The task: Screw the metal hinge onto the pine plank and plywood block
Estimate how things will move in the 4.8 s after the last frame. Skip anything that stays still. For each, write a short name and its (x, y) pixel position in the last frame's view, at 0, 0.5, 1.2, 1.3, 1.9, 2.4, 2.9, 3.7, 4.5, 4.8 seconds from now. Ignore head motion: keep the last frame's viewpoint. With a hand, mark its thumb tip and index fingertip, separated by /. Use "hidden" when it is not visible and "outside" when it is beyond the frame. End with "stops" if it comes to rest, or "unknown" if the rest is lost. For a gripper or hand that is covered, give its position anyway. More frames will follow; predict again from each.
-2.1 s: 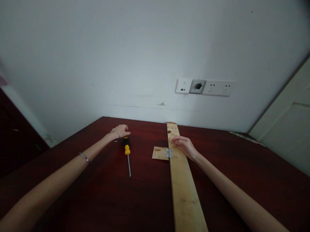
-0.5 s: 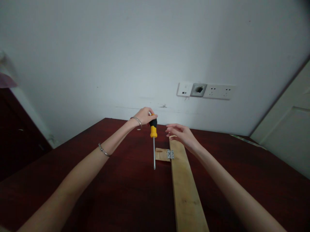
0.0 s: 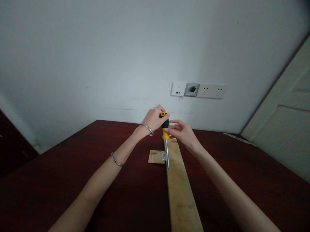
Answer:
yellow and black screwdriver: (166, 136) (166, 135) (179, 127) (177, 126) (170, 129) (170, 129) (170, 129) (169, 130) stops
left hand: (169, 115)/(165, 114) (172, 117)/(169, 113) (156, 161)/(160, 146) (157, 165)/(160, 149) (160, 167)/(159, 152) stops
right hand: (165, 129)/(168, 123) (165, 129)/(169, 122) (180, 123)/(183, 115) (179, 124)/(182, 115) (172, 128)/(173, 116) (172, 128)/(173, 116) (172, 127)/(174, 115) (171, 129)/(172, 117) stops

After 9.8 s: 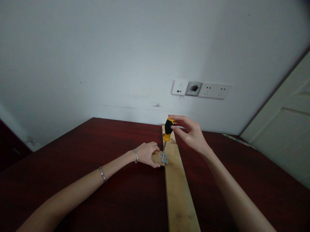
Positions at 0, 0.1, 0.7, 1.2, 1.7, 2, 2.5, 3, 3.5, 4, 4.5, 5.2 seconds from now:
right hand: (173, 127)/(170, 119) (171, 128)/(171, 119) (170, 128)/(167, 116) (173, 126)/(167, 118) (172, 128)/(167, 118) (168, 131)/(170, 121) (169, 130)/(169, 119) (168, 132)/(167, 119) (170, 132)/(165, 118) (169, 131)/(167, 118) stops

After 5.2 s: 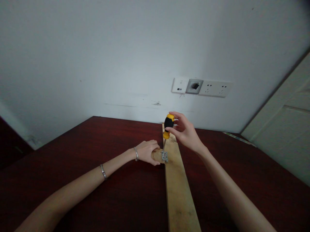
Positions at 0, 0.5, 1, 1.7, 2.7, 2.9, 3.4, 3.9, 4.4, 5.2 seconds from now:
yellow and black screwdriver: (167, 134) (166, 134) (166, 134) (167, 134) (176, 133) (172, 135) (170, 137) (169, 137) (168, 138) (167, 141)
right hand: (167, 129)/(169, 115) (166, 131)/(167, 117) (169, 130)/(166, 116) (168, 130)/(168, 115) (181, 125)/(187, 107) (175, 128)/(180, 109) (172, 130)/(176, 111) (171, 131)/(174, 112) (170, 132)/(174, 113) (166, 136)/(169, 119)

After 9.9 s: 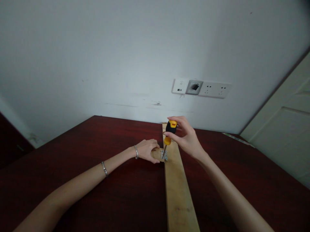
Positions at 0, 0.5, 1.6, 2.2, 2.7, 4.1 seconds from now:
yellow and black screwdriver: (168, 140) (168, 140) (168, 139) (187, 132) (183, 150) (179, 150)
left hand: (159, 164)/(159, 149) (158, 163)/(159, 149) (158, 164)/(159, 149) (157, 165)/(159, 149) (157, 167)/(159, 151) (168, 133)/(168, 139)
right hand: (167, 134)/(168, 120) (165, 136)/(168, 121) (167, 133)/(169, 119) (188, 118)/(187, 118) (178, 137)/(179, 139) (177, 136)/(176, 138)

